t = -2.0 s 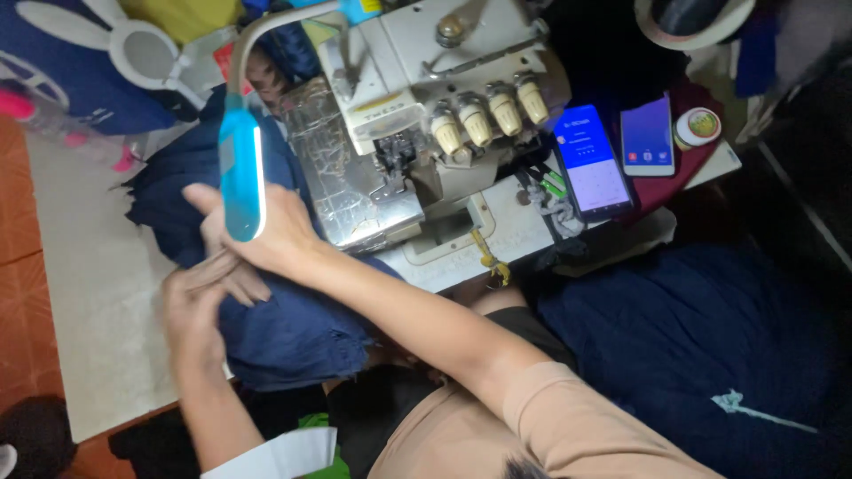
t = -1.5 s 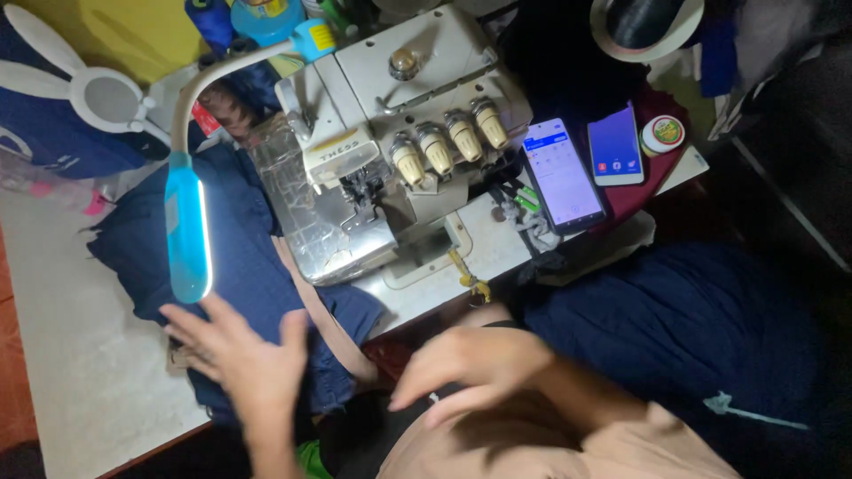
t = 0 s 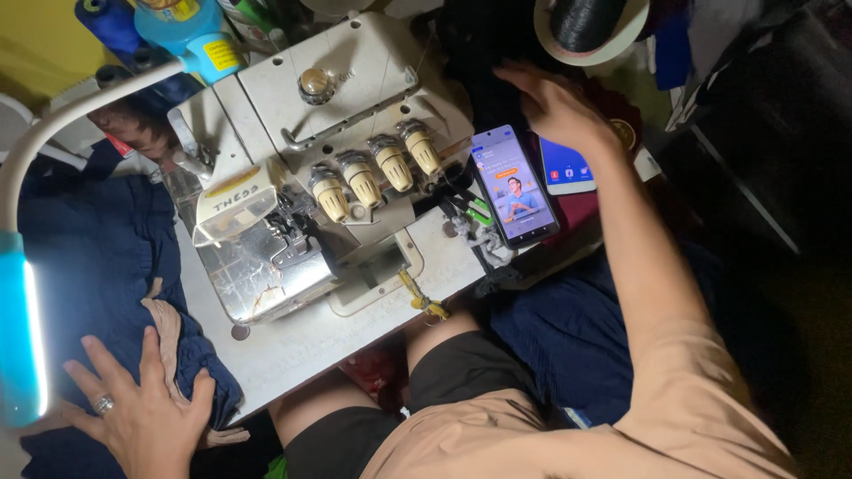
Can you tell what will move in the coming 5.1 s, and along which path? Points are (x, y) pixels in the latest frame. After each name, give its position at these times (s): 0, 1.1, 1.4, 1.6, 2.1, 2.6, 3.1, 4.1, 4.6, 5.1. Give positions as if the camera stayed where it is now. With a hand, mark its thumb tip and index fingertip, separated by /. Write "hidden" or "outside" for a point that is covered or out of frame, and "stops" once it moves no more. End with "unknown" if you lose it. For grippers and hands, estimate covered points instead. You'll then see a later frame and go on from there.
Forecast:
left hand: (200, 378)/(148, 336) (198, 374)/(149, 331) (199, 373)/(149, 331) (197, 374)/(147, 332) (197, 373)/(150, 332) (197, 373)/(148, 331) (180, 367)/(140, 330) (150, 406)/(61, 401) outside outside
right hand: (527, 99)/(495, 70) (597, 115)/(568, 109) (613, 126)/(577, 125) (611, 134)/(573, 131) (589, 148)/(553, 143) (654, 139)/(623, 122) (641, 191)/(658, 170) (586, 259)/(548, 245) (560, 290)/(528, 246) (269, 457)/(266, 444)

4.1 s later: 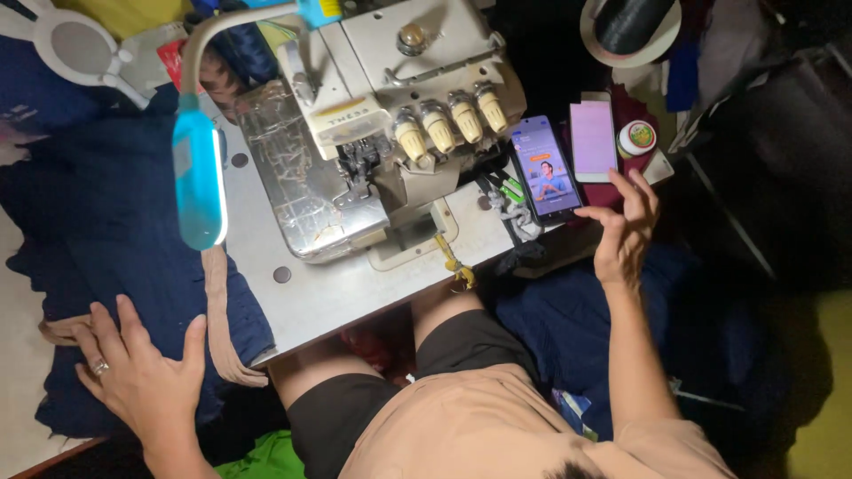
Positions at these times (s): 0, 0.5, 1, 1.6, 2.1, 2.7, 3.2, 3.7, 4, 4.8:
left hand: (201, 318)/(121, 301) (51, 321)/(30, 298) (9, 251)/outside (164, 270)/(92, 256) (318, 273)/(254, 253) (319, 262)/(255, 245) stops
right hand: (619, 214)/(578, 209) (606, 222)/(571, 196) (327, 360)/(321, 350) (432, 323)/(427, 325) (570, 185)/(560, 158) (559, 145)/(531, 135) (567, 128)/(536, 109) (561, 127)/(537, 118) (569, 136)/(534, 127) (564, 148)/(527, 133)

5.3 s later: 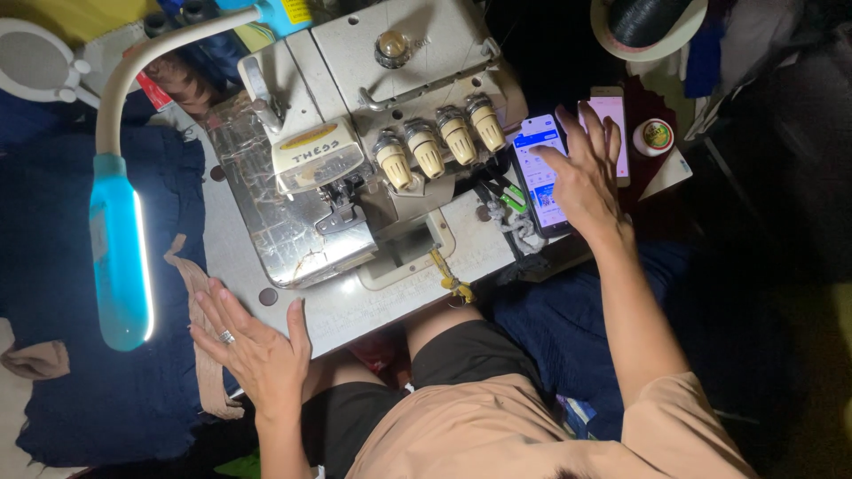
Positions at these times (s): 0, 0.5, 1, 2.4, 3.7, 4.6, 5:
left hand: (294, 299)/(223, 292) (293, 300)/(219, 291) (137, 379)/(98, 379) (290, 319)/(241, 293) (181, 328)/(81, 306) stops
right hand: (564, 157)/(531, 148) (611, 160)/(580, 149) (605, 208)/(576, 197) (604, 233)/(573, 200) (589, 222)/(567, 183) (571, 233)/(541, 204) (564, 235)/(538, 201)

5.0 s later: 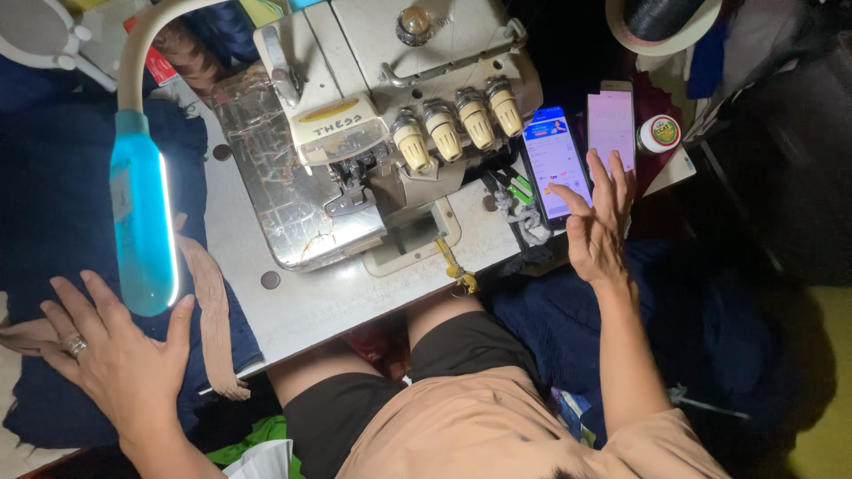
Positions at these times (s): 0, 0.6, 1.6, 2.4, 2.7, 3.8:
right hand: (575, 220)/(548, 187) (617, 212)/(591, 177) (606, 214)/(583, 180) (584, 227)/(576, 198) (577, 230)/(567, 214) (584, 206)/(582, 179)

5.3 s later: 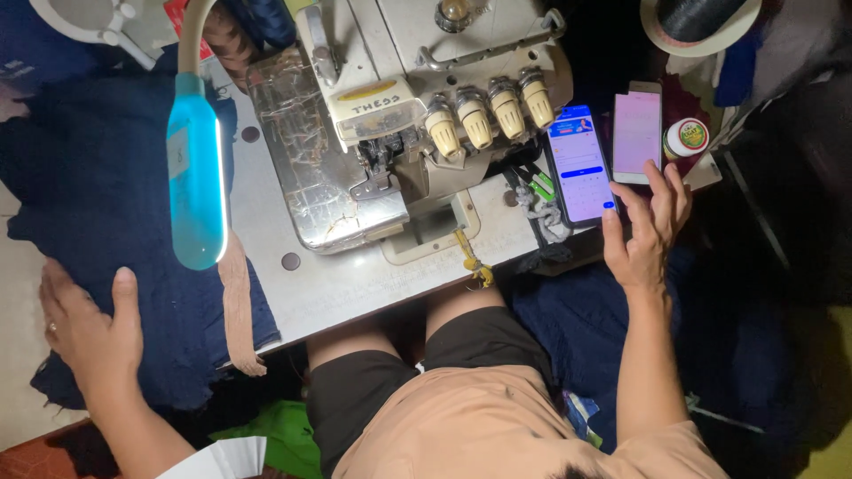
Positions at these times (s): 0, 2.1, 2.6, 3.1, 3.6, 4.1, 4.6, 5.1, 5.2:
right hand: (609, 209)/(613, 188) (757, 349)/(778, 345) (675, 378)/(677, 376) (620, 220)/(623, 189) (629, 215)/(621, 184) (615, 222)/(623, 191) (622, 233)/(631, 179) (615, 236)/(613, 189) (609, 237)/(606, 190)

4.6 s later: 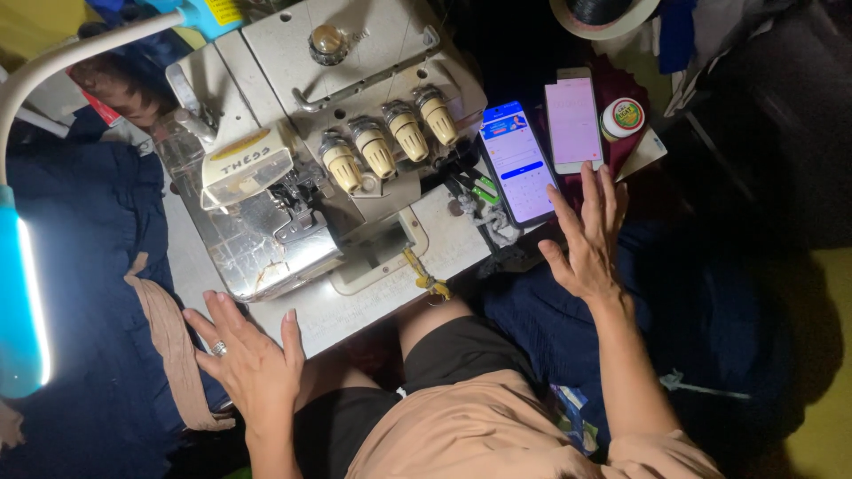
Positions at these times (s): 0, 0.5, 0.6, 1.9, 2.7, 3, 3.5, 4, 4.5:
right hand: (544, 245)/(547, 185) (537, 248)/(533, 198) (531, 250)/(527, 199) (531, 230)/(529, 185) (531, 233)/(537, 180) (521, 234)/(517, 189) (540, 238)/(538, 199) (527, 241)/(524, 203) (541, 236)/(546, 195)

